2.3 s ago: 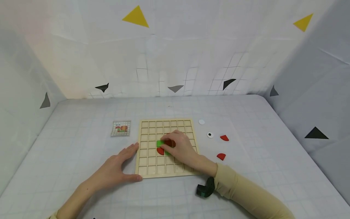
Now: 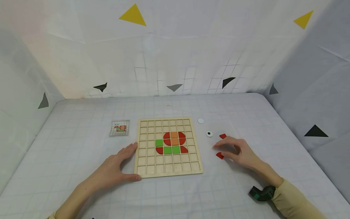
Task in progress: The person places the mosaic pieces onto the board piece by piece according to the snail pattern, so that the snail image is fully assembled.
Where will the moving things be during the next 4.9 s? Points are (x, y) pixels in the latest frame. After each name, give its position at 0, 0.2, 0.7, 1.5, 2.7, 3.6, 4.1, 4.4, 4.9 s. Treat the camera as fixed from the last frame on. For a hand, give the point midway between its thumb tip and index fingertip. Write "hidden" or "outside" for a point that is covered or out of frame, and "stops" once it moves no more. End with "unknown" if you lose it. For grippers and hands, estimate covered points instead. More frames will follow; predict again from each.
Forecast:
red quarter-circle tile: (220, 155) (220, 155) (217, 151) (201, 140) (158, 135) stops
right hand: (221, 151) (221, 153) (220, 153) (203, 140) (159, 135) (190, 133) (224, 135) stops

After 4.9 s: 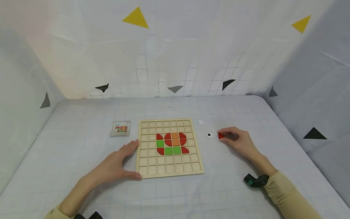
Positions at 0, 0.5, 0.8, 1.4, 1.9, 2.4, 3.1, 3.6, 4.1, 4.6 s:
red quarter-circle tile: (221, 136) (220, 135) (219, 136) (190, 134) (157, 136) (152, 137) stops
right hand: (224, 137) (223, 137) (224, 136) (196, 135) (161, 136) (156, 136) (158, 134) (188, 132) (211, 133) (211, 134)

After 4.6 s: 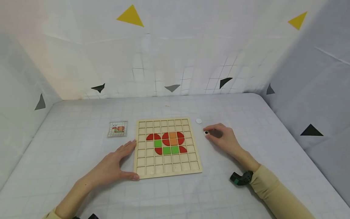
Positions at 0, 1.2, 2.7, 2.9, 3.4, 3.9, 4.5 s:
round white eye piece: (206, 133) (170, 126) (157, 129) stops
right hand: (209, 133) (173, 126) (169, 122) (185, 120) (203, 121) stops

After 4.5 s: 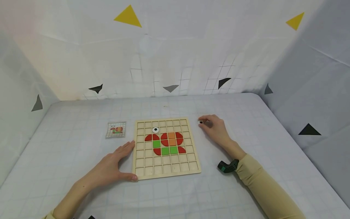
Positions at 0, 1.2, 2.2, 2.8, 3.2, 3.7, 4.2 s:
round white eye piece: (201, 122) (186, 126) (148, 130) stops
right hand: (203, 122) (190, 125) (151, 130) (157, 127) (189, 128) (219, 129) unknown

